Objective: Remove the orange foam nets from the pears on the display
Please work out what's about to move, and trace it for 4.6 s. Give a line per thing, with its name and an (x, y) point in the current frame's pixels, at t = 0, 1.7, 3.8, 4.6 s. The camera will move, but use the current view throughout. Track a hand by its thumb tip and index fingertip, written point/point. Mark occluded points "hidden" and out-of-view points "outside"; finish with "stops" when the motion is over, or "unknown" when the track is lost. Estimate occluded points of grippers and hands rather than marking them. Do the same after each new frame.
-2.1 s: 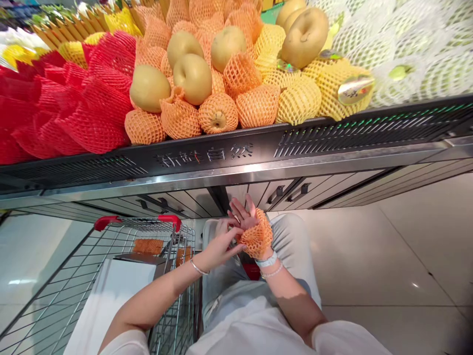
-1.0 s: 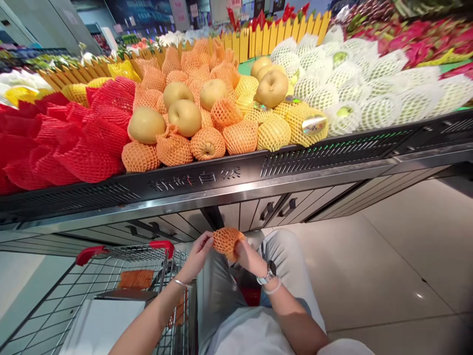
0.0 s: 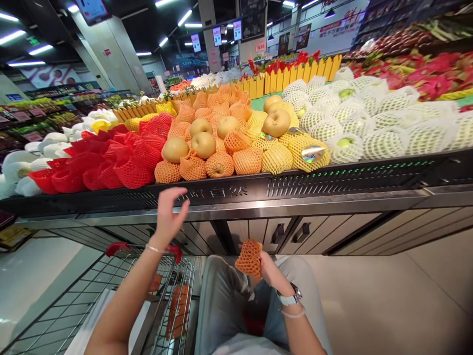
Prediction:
orange foam net: (250, 259) (236, 263) (243, 271) (238, 256)
yellow-brown pear: (175, 150) (220, 253) (228, 271) (240, 256)
left hand: (188, 202)/(186, 191) (220, 263)/(223, 240) (223, 245)/(222, 247) (219, 249)/(222, 242)
right hand: (245, 257)/(238, 249) (228, 261)/(227, 237) (232, 276)/(227, 253) (235, 261)/(240, 243)

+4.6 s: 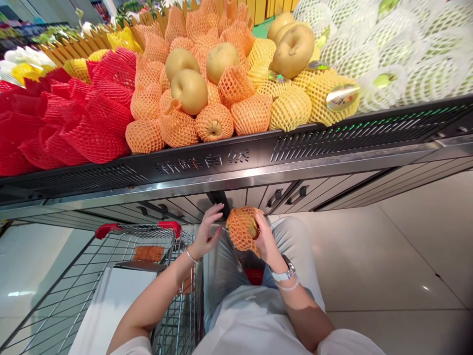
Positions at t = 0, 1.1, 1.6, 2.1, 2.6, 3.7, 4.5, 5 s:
orange foam net: (242, 229) (235, 222) (229, 231) (227, 231) (232, 227) (224, 236) (225, 231) (234, 223)
yellow-brown pear: (245, 229) (237, 222) (234, 231) (232, 231) (236, 227) (229, 238) (229, 233) (236, 224)
left hand: (222, 224)/(224, 216) (224, 244)/(215, 205) (193, 220)/(190, 205) (208, 220)/(215, 215) (231, 244)/(221, 208) (237, 248)/(243, 224) (234, 247)/(244, 225) (226, 247)/(213, 198)
right hand: (240, 234)/(244, 215) (255, 221)/(246, 211) (251, 222)/(235, 223) (248, 221)/(239, 223) (248, 224)/(240, 215) (231, 240)/(231, 223) (233, 240)/(233, 221) (247, 219)/(238, 219)

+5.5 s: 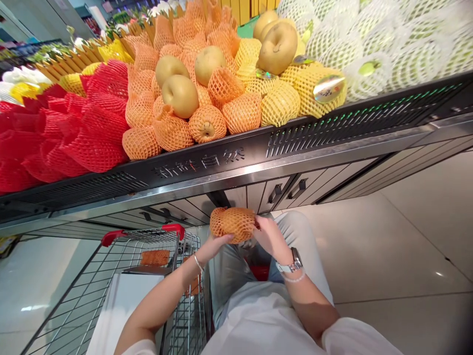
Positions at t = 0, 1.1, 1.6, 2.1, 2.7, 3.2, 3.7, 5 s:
orange foam net: (234, 224) (254, 219) (241, 229) (243, 232) (236, 226) (219, 216) (240, 218) (219, 218)
yellow-brown pear: (237, 224) (253, 219) (241, 229) (243, 233) (238, 227) (221, 217) (241, 219) (221, 219)
left hand: (233, 235)/(233, 219) (250, 251)/(234, 212) (248, 253)/(223, 211) (250, 257)/(227, 213) (245, 249)/(220, 206) (212, 219)/(220, 214) (229, 240)/(219, 206) (228, 246)/(213, 210)
right hand: (247, 221)/(247, 225) (262, 210)/(251, 208) unknown

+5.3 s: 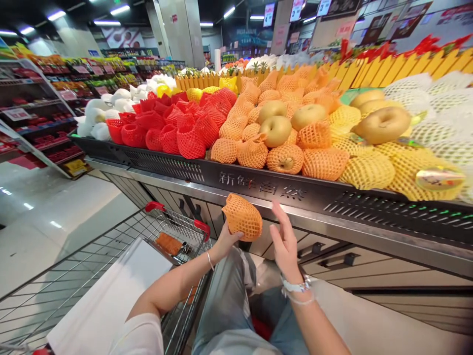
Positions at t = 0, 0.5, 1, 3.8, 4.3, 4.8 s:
orange foam net: (242, 217) (248, 224) (256, 229) hidden hidden hidden
yellow-brown pear: (244, 219) (248, 226) (257, 231) hidden hidden hidden
left hand: (242, 233)/(240, 215) (247, 232)/(248, 215) (255, 239)/(253, 220) (241, 241)/(240, 243) unknown
right hand: (269, 224)/(270, 203) (256, 243)/(245, 221) (259, 254)/(251, 220) (325, 208)/(301, 187) (277, 266)/(273, 259) (289, 258)/(284, 253)

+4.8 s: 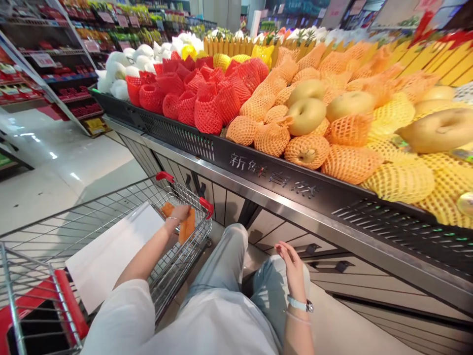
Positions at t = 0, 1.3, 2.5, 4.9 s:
orange foam net: hidden (284, 242) (267, 225) (247, 202)
right hand: (281, 249)/(278, 244) (303, 243)/(308, 249) (266, 237)/(275, 219) (296, 132)/(317, 94)

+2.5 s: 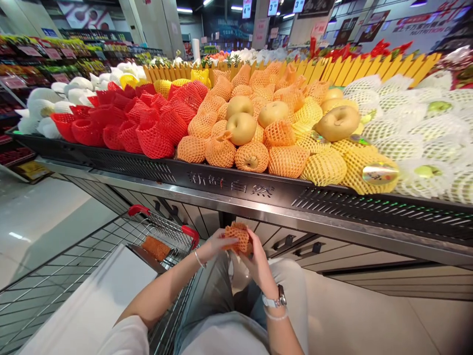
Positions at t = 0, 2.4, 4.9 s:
orange foam net: (238, 238) (214, 220) (240, 258)
yellow-brown pear: (241, 127) (237, 127) (254, 264)
left hand: (239, 241)/(241, 240) (213, 222)/(214, 214) (247, 268)/(254, 241)
right hand: (240, 249)/(244, 229) (238, 145)/(244, 111) (261, 226)/(249, 221)

